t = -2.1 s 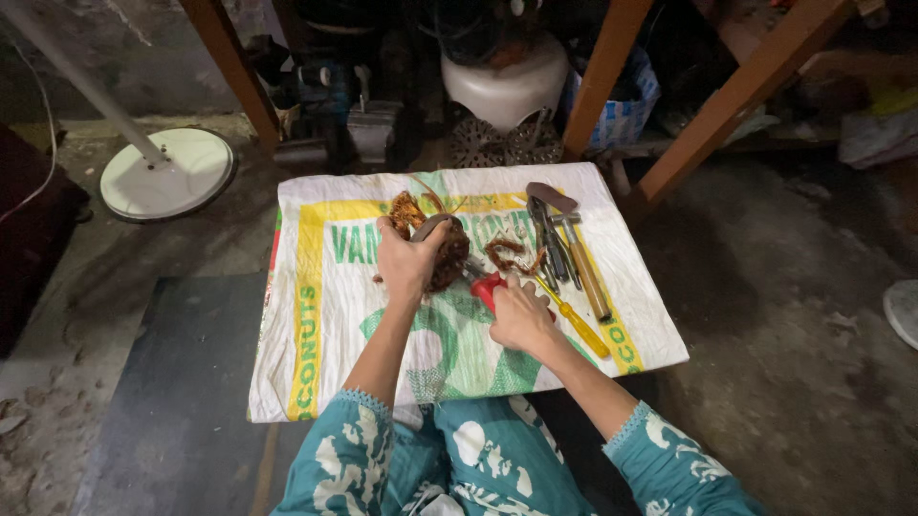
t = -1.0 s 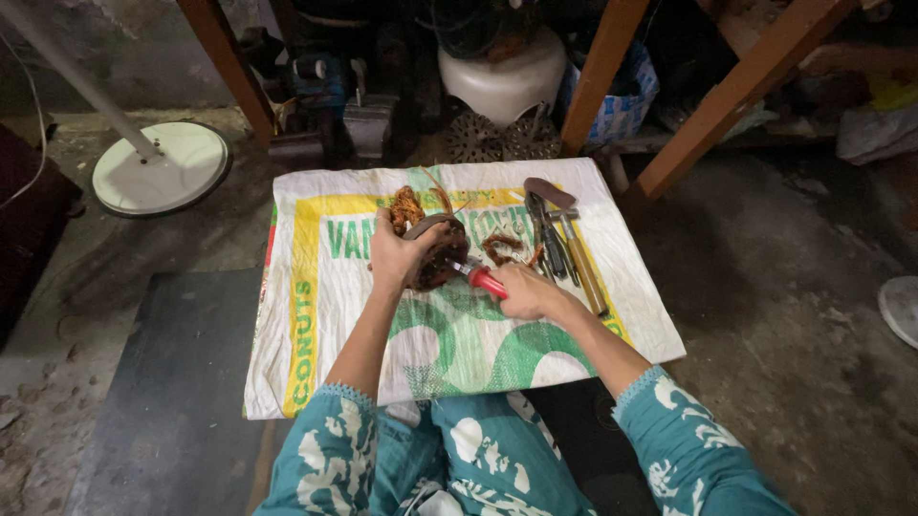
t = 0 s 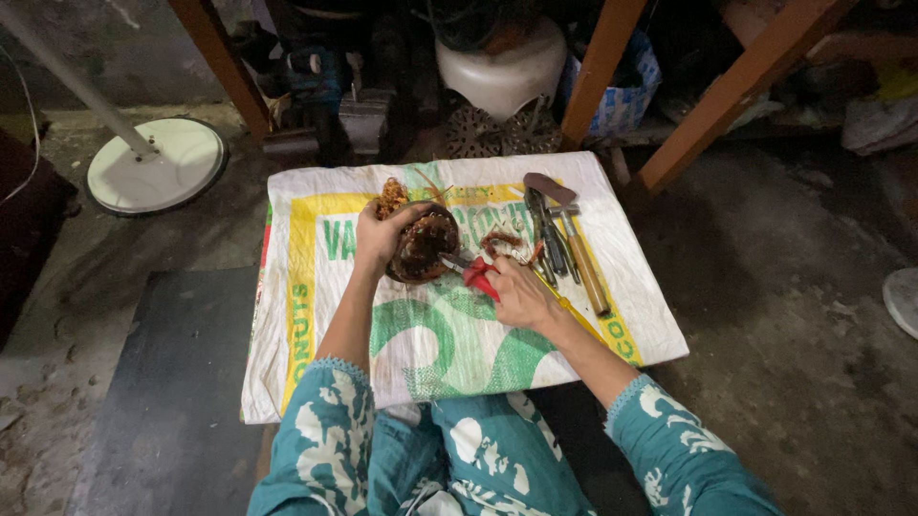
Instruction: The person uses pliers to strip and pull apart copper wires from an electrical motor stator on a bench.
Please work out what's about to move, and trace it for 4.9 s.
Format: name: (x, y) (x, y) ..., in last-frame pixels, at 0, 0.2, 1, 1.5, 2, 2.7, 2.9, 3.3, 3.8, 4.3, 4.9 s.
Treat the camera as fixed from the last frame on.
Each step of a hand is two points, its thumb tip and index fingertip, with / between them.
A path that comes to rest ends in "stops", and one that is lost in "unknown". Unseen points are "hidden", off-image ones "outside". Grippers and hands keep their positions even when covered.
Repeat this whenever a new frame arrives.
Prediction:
left hand: (416, 206)/(399, 200) (415, 204)/(406, 202) (413, 205)/(387, 211) (412, 209)/(386, 210) (427, 213)/(390, 214) (428, 213)/(387, 214) (428, 214)/(387, 212) (433, 219)/(392, 210) (428, 221)/(391, 212) (419, 216)/(395, 210) (406, 209)/(395, 208)
right hand: (500, 296)/(492, 287) (499, 294)/(493, 285) (499, 293)/(494, 284) (505, 310)/(499, 289) (504, 311)/(488, 297) (510, 308)/(487, 300) (511, 307)/(488, 299) (508, 301)/(488, 297) (493, 299)/(488, 290) (489, 307)/(490, 292) (482, 301)/(493, 297)

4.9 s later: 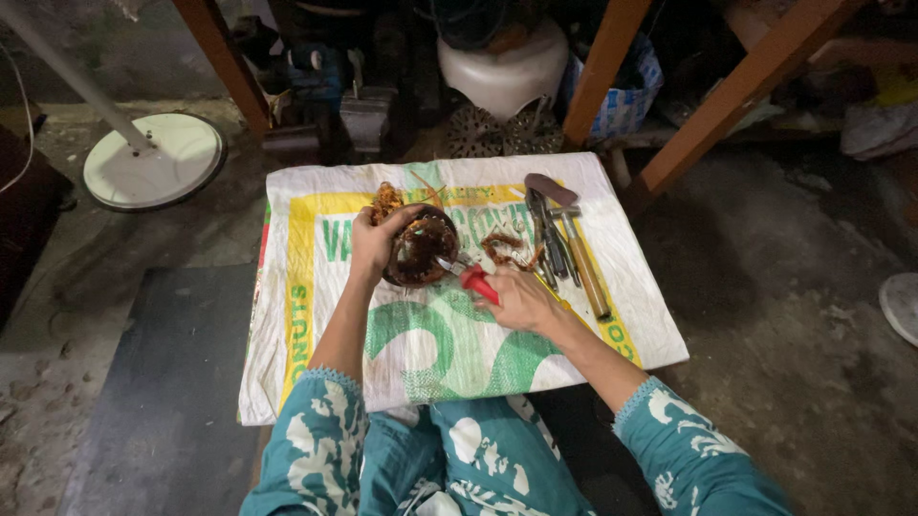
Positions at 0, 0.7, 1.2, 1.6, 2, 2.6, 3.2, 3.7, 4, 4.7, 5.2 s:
red-handled pliers: (476, 281) (479, 287) (482, 288) (487, 280) (483, 280) (491, 308) (506, 308) (502, 301) (503, 295) (515, 284) (514, 284)
left hand: (406, 211)/(395, 210) (408, 212)/(396, 208) (413, 214)/(388, 214) (427, 222)/(384, 213) (434, 227)/(388, 216) (412, 217)/(385, 218) (402, 213)/(374, 221) stops
right hand: (481, 304)/(493, 300) (498, 307)/(492, 293) (501, 316)/(501, 305) (502, 307)/(487, 301) (493, 304)/(483, 298) (513, 334)/(503, 320) (513, 340)/(506, 335) (512, 336)/(505, 331) (508, 331)/(502, 325) (513, 316)/(505, 302) (511, 317)/(505, 304)

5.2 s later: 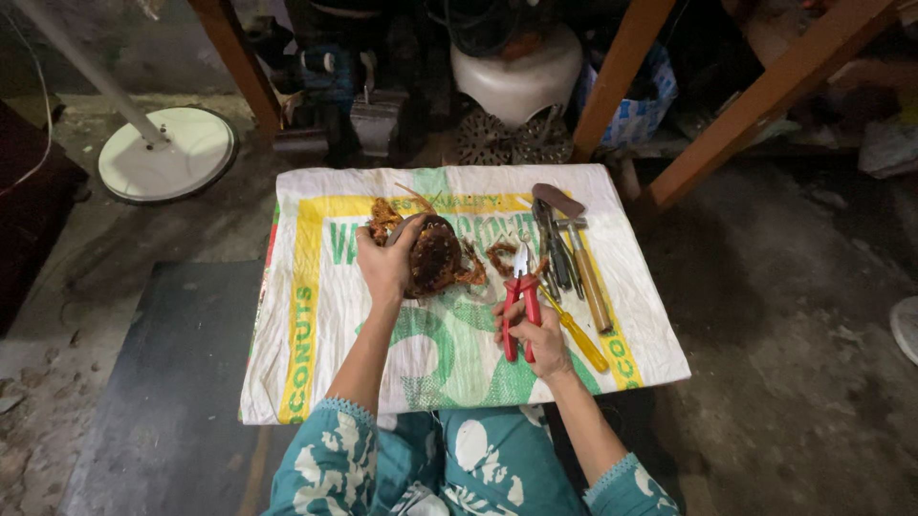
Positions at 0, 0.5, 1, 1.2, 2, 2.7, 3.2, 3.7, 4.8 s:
motor stator with copper windings: (427, 255) (432, 259) (436, 261) (437, 263) (434, 262) (438, 267) (440, 266) (441, 269) (429, 268)
red-handled pliers: (521, 295) (521, 298) (513, 307) (511, 307) (482, 312) (478, 299) (473, 294) (472, 303) (493, 323)
left hand: (417, 220)/(385, 229) (425, 225)/(389, 229) (440, 233)/(411, 218) (444, 237)/(413, 216) (442, 243)/(406, 222) (450, 244)/(402, 222) (457, 247)/(408, 221) (450, 249)/(407, 224) (434, 238)/(398, 226)
right hand: (516, 328)/(510, 315) (514, 330)/(510, 318) (511, 343)/(502, 336) (510, 344)/(502, 335) (504, 337)/(499, 324) (500, 319)/(498, 301) (489, 314)/(496, 303) (504, 320)/(500, 310) (516, 352)/(508, 326)

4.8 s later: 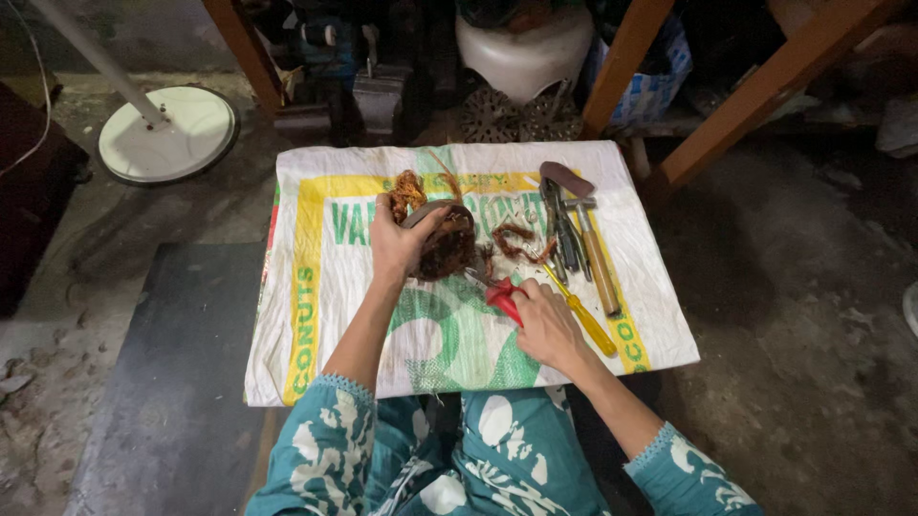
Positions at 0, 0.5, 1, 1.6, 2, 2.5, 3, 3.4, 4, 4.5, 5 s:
red-handled pliers: (503, 297) (489, 272) (486, 264) (488, 264) (484, 267) (486, 264) (491, 263) (493, 282) (519, 292) (527, 290) (490, 308)
left hand: (444, 210)/(407, 198) (462, 215)/(414, 196) (464, 218)/(413, 198) (467, 219)/(418, 201) (470, 221)/(419, 202) (474, 220)/(424, 202) (477, 222)/(426, 201) (461, 214)/(416, 196) (434, 195)/(402, 198) (430, 192)/(393, 202) (443, 201)/(400, 203)
right hand: (527, 326)/(519, 299) (510, 289)/(509, 272) (506, 285)/(512, 270) (500, 286)/(502, 271) (505, 294)/(503, 284) (502, 289)/(503, 279) (497, 282)/(498, 273) (520, 296)/(515, 288) (538, 314)/(537, 306) (538, 319)/(529, 314) (506, 337)/(506, 331)

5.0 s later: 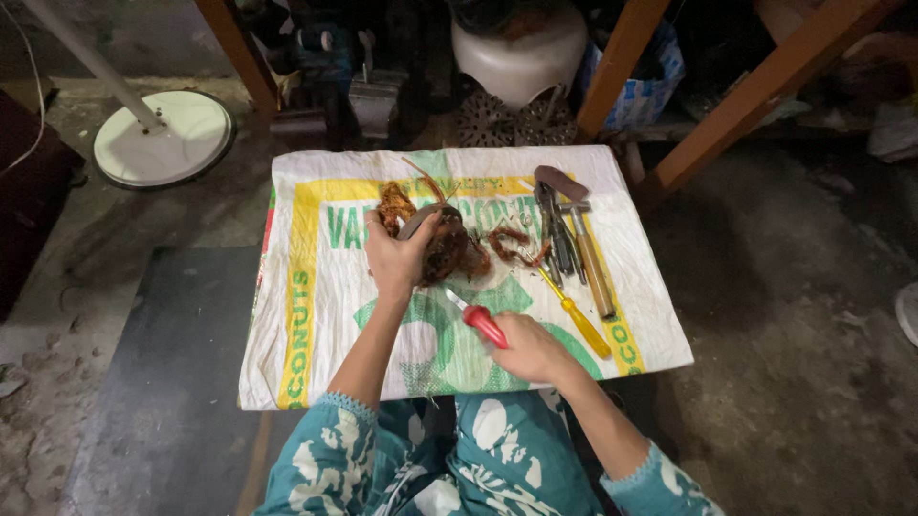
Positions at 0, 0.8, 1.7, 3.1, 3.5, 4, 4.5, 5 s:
motor stator with copper windings: (433, 245) (436, 252) (432, 250) (438, 254) (448, 263) (445, 255) (458, 261) (457, 260)
red-handled pliers: (482, 322) (482, 303) (481, 301) (487, 301) (489, 304) (500, 298) (495, 282) (491, 276)
left hand: (436, 216)/(393, 217) (444, 224)/(395, 221) (437, 225)/(390, 218) (446, 231)/(401, 225) (451, 236)/(418, 219) (448, 228)/(418, 217) (471, 239)/(427, 217) (470, 241)/(425, 224)
right hand: (498, 352)/(498, 346) (499, 325)/(500, 320) (497, 330)/(493, 326) (495, 325)/(487, 325) (501, 332)/(489, 328) (530, 325)/(521, 312) (508, 304)/(508, 285) (506, 300)/(513, 285)

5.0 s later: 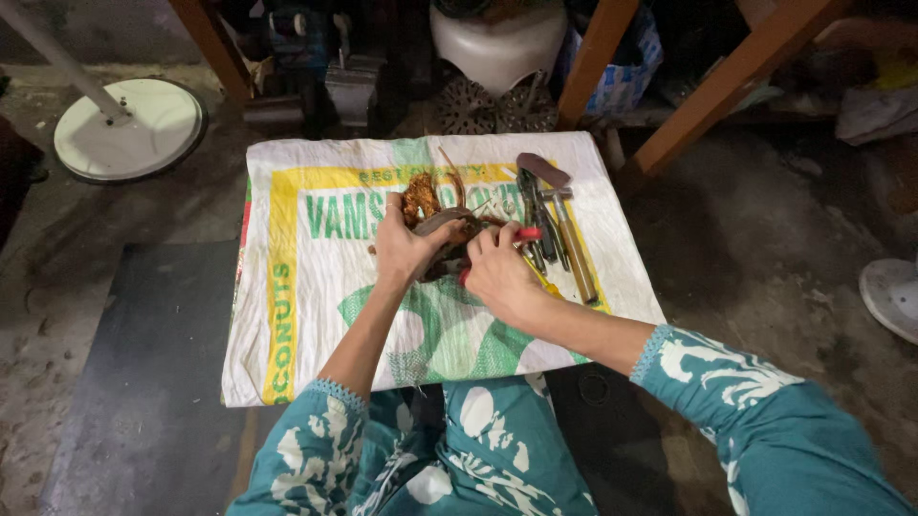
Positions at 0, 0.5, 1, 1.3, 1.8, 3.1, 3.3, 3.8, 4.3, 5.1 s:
motor stator with copper windings: (445, 244) (434, 233) (419, 230) (418, 229) (417, 231) (418, 234) (417, 232) (402, 231) (405, 233) (423, 230)
red-handled pliers: (479, 259) (488, 282) (491, 299) stops
yellow screwdriver: (554, 291) (554, 291) (554, 291) (563, 303) (582, 311) (557, 305) (556, 291) (553, 255) (528, 263) (542, 298)
left hand: (458, 224)/(411, 207) (437, 205)/(396, 200) (409, 194)/(375, 205) (406, 195)/(375, 207) (404, 195)/(374, 207) (395, 200)/(387, 198) (394, 198)/(389, 198) (365, 199)/(380, 191) (368, 200)/(383, 199) (413, 194)/(381, 198)
right hand: (495, 284)/(501, 269) (509, 298)/(507, 286) (521, 270)/(541, 259) (552, 275)/(554, 266) (571, 291)/(572, 277) (509, 287)/(510, 280) (512, 283)/(512, 274) (501, 274)/(501, 269) (502, 277)/(503, 277) (505, 280)/(505, 269)

